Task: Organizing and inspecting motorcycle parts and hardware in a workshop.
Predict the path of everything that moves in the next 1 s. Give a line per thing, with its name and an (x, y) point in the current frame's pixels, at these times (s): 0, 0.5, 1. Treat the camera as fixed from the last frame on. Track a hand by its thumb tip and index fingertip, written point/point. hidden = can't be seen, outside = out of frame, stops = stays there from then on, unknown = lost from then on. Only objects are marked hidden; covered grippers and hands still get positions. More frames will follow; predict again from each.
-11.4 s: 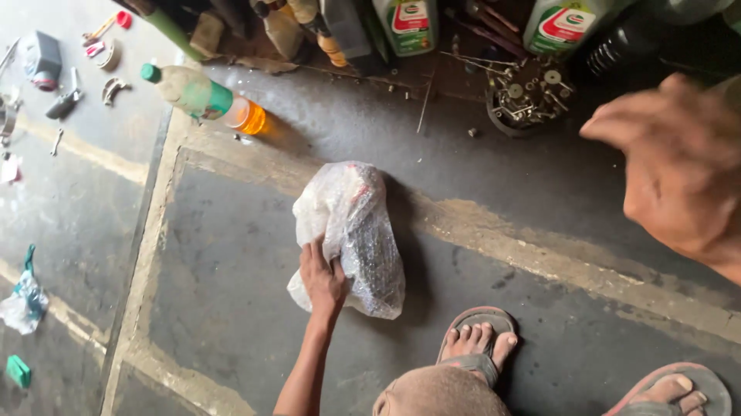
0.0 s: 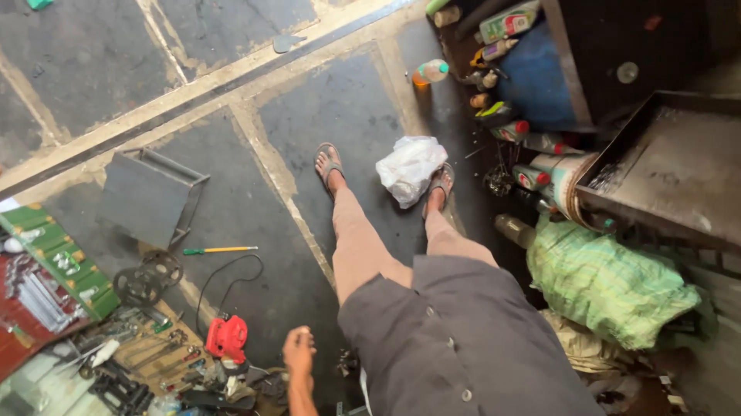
square metal tray: hidden (476, 215) (411, 193)
left hand: (305, 330)/(309, 329) (340, 278)/(334, 268) (413, 259)/(388, 255)

